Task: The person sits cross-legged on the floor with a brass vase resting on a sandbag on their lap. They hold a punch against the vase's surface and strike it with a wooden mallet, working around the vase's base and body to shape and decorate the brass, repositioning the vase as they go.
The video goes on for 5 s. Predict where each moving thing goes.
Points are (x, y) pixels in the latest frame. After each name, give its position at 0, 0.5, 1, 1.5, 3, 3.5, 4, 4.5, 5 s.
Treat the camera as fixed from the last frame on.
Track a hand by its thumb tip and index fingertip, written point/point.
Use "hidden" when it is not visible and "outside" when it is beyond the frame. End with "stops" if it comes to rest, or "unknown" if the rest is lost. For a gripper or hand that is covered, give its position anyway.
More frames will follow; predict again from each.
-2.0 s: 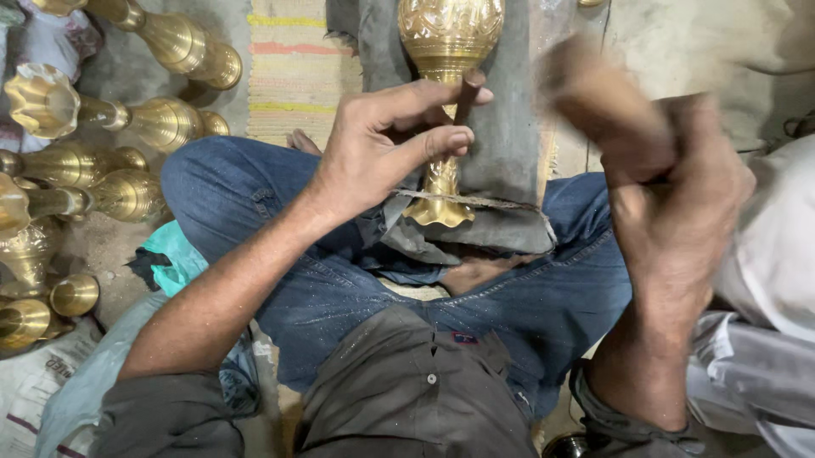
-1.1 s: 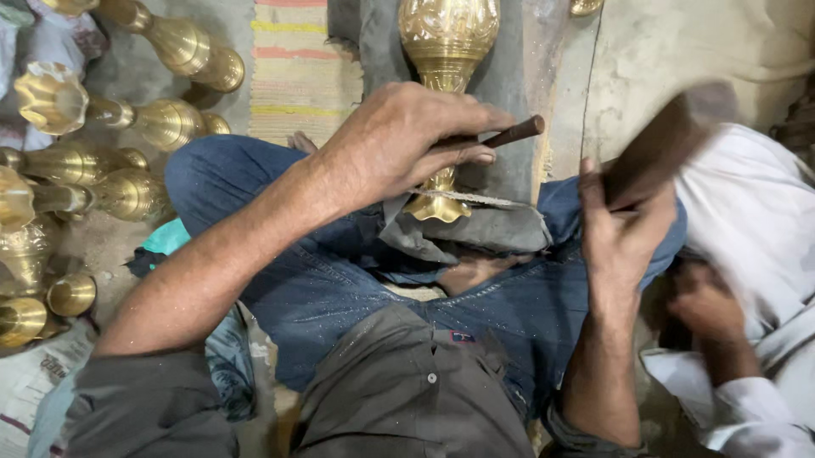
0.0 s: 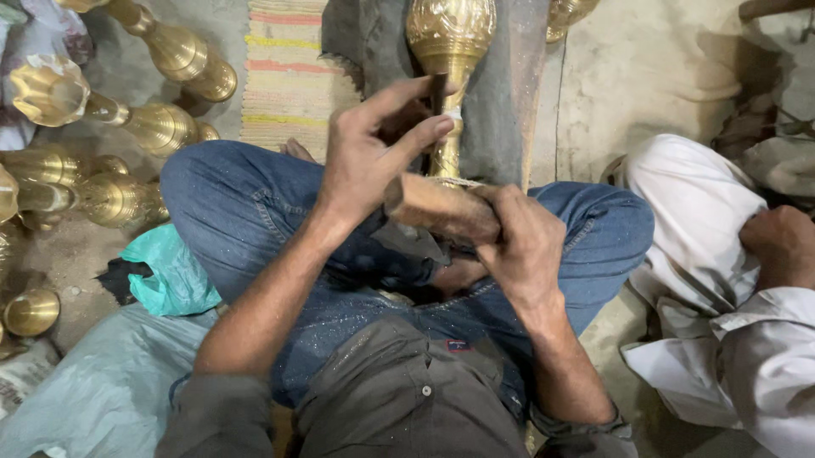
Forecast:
dark metal punch: (438, 98) (455, 97) (461, 93) (410, 96) (408, 101) (403, 102) (391, 105) (383, 116) (392, 123)
wooden mallet stick: (458, 214) (554, 115) (566, 55) (529, 139) outside (489, 24) (464, 6) (450, 32) (466, 53)
left hand: (444, 131)/(439, 85) (453, 127)/(446, 86) (459, 128)/(457, 90) (426, 128)/(424, 86) (428, 126)/(413, 97) (422, 123)/(406, 92) (415, 131)/(399, 102) (407, 137)/(388, 125) (413, 143)/(394, 133)
right hand: (479, 227)/(480, 194) (523, 153)/(552, 134) (556, 95)/(580, 63) (515, 164)/(533, 145) outside (521, 15)/outside (492, 32)/(515, 7) (505, 27)/(525, 15) (528, 38)/(542, 26)

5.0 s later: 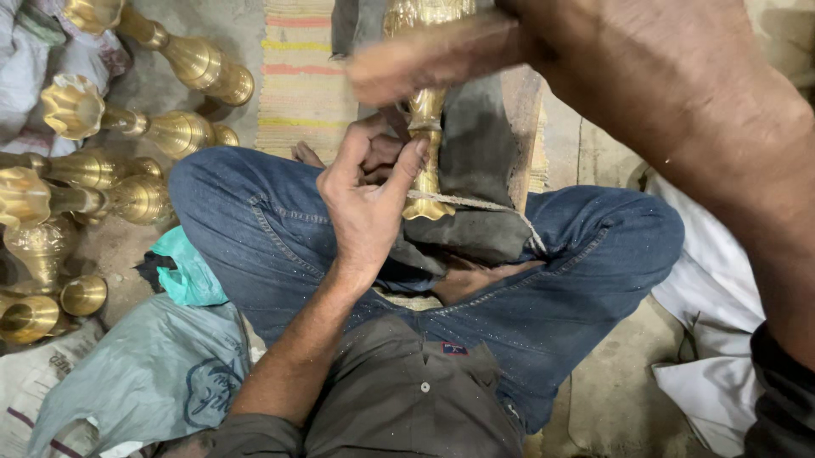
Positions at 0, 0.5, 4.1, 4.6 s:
dark metal punch: (399, 125) (401, 128) hidden (422, 145)
wooden mallet stick: (471, 51) (479, 28) (457, 69) (461, 53)
left hand: (420, 145)/(401, 135) (423, 147)/(400, 122) (450, 156)/(426, 145) (453, 163)/(424, 150)
right hand: (539, 32)/(554, 19) (544, 59)/(559, 40) (514, 12)/outside (534, 36)/outside

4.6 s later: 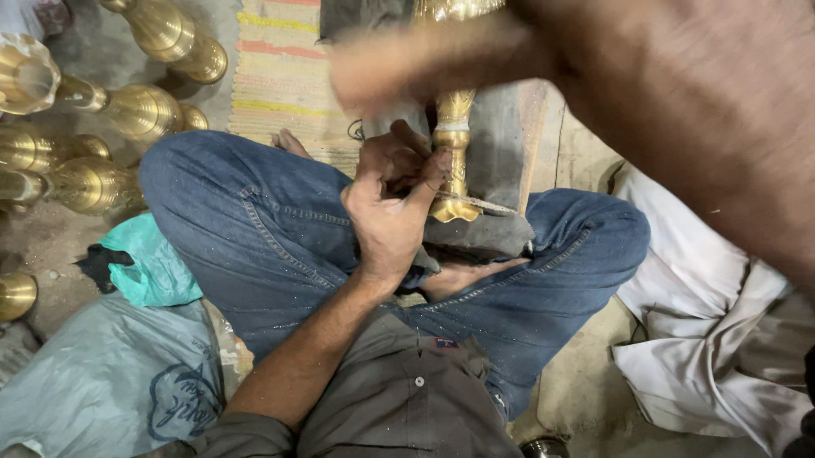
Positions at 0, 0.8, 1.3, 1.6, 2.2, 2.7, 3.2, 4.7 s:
dark metal punch: (413, 141) (410, 151) (409, 157) (404, 157) (398, 151) hidden hidden (355, 139)
wooden mallet stick: (471, 53) (495, 94) (496, 63) (494, 84) (493, 83) (495, 125) (499, 112) (466, 238)
engraved brass vase: (456, 92) (456, 92) (456, 92) (456, 92) (456, 92) (456, 92) (456, 92) (451, 71)
left hand: (442, 160)/(413, 146) (433, 164)/(408, 148) (434, 164)/(407, 172) (426, 162)/(400, 169) (427, 169)/(398, 157) (428, 177)/(405, 170) (425, 174)/(403, 161) (379, 155)/(365, 134)
right hand: (545, 45)/(536, 7) (567, 58)/(568, 38) (548, 105)/(559, 58) (554, 98)/(552, 51) (588, 79)/(566, 63) (563, 97)/(549, 62) (549, 106)/(554, 65) (433, 257)/(438, 217)

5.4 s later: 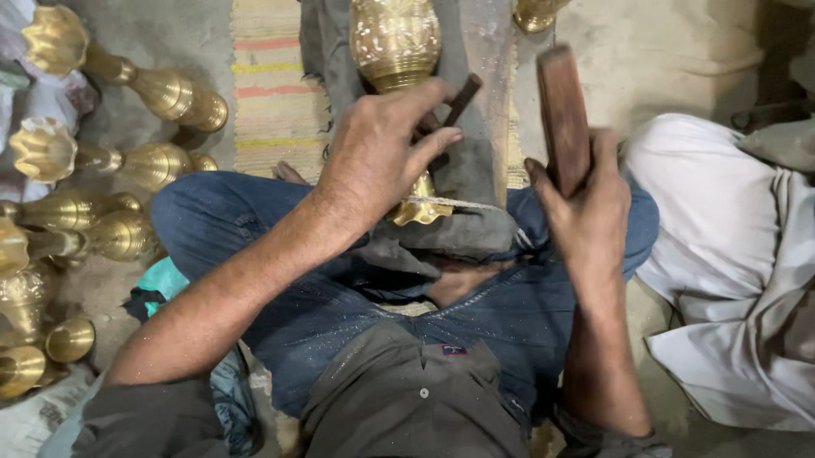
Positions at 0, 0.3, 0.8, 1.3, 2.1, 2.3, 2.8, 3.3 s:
dark metal punch: (457, 107) (457, 102) (453, 104) (450, 100) (455, 105) (460, 105) (474, 104) (474, 118)
wooden mallet stick: (567, 134) (549, 96) (561, 75) (542, 93) (561, 98) (566, 93) (543, 121) (571, 126)
left hand: (458, 140)/(449, 99) (457, 132)/(442, 93) (450, 134)/(439, 91) (449, 131)/(432, 98) (458, 134)/(439, 102) (460, 133)/(446, 98) (466, 139)/(461, 100) (469, 149)/(466, 106)
right hand: (529, 169)/(574, 135) (540, 133)/(562, 90) (533, 114)/(569, 93) (534, 131)/(555, 94) (527, 146)/(538, 119) (529, 145)/(545, 126) (539, 154)/(555, 129) (537, 155)/(557, 141)

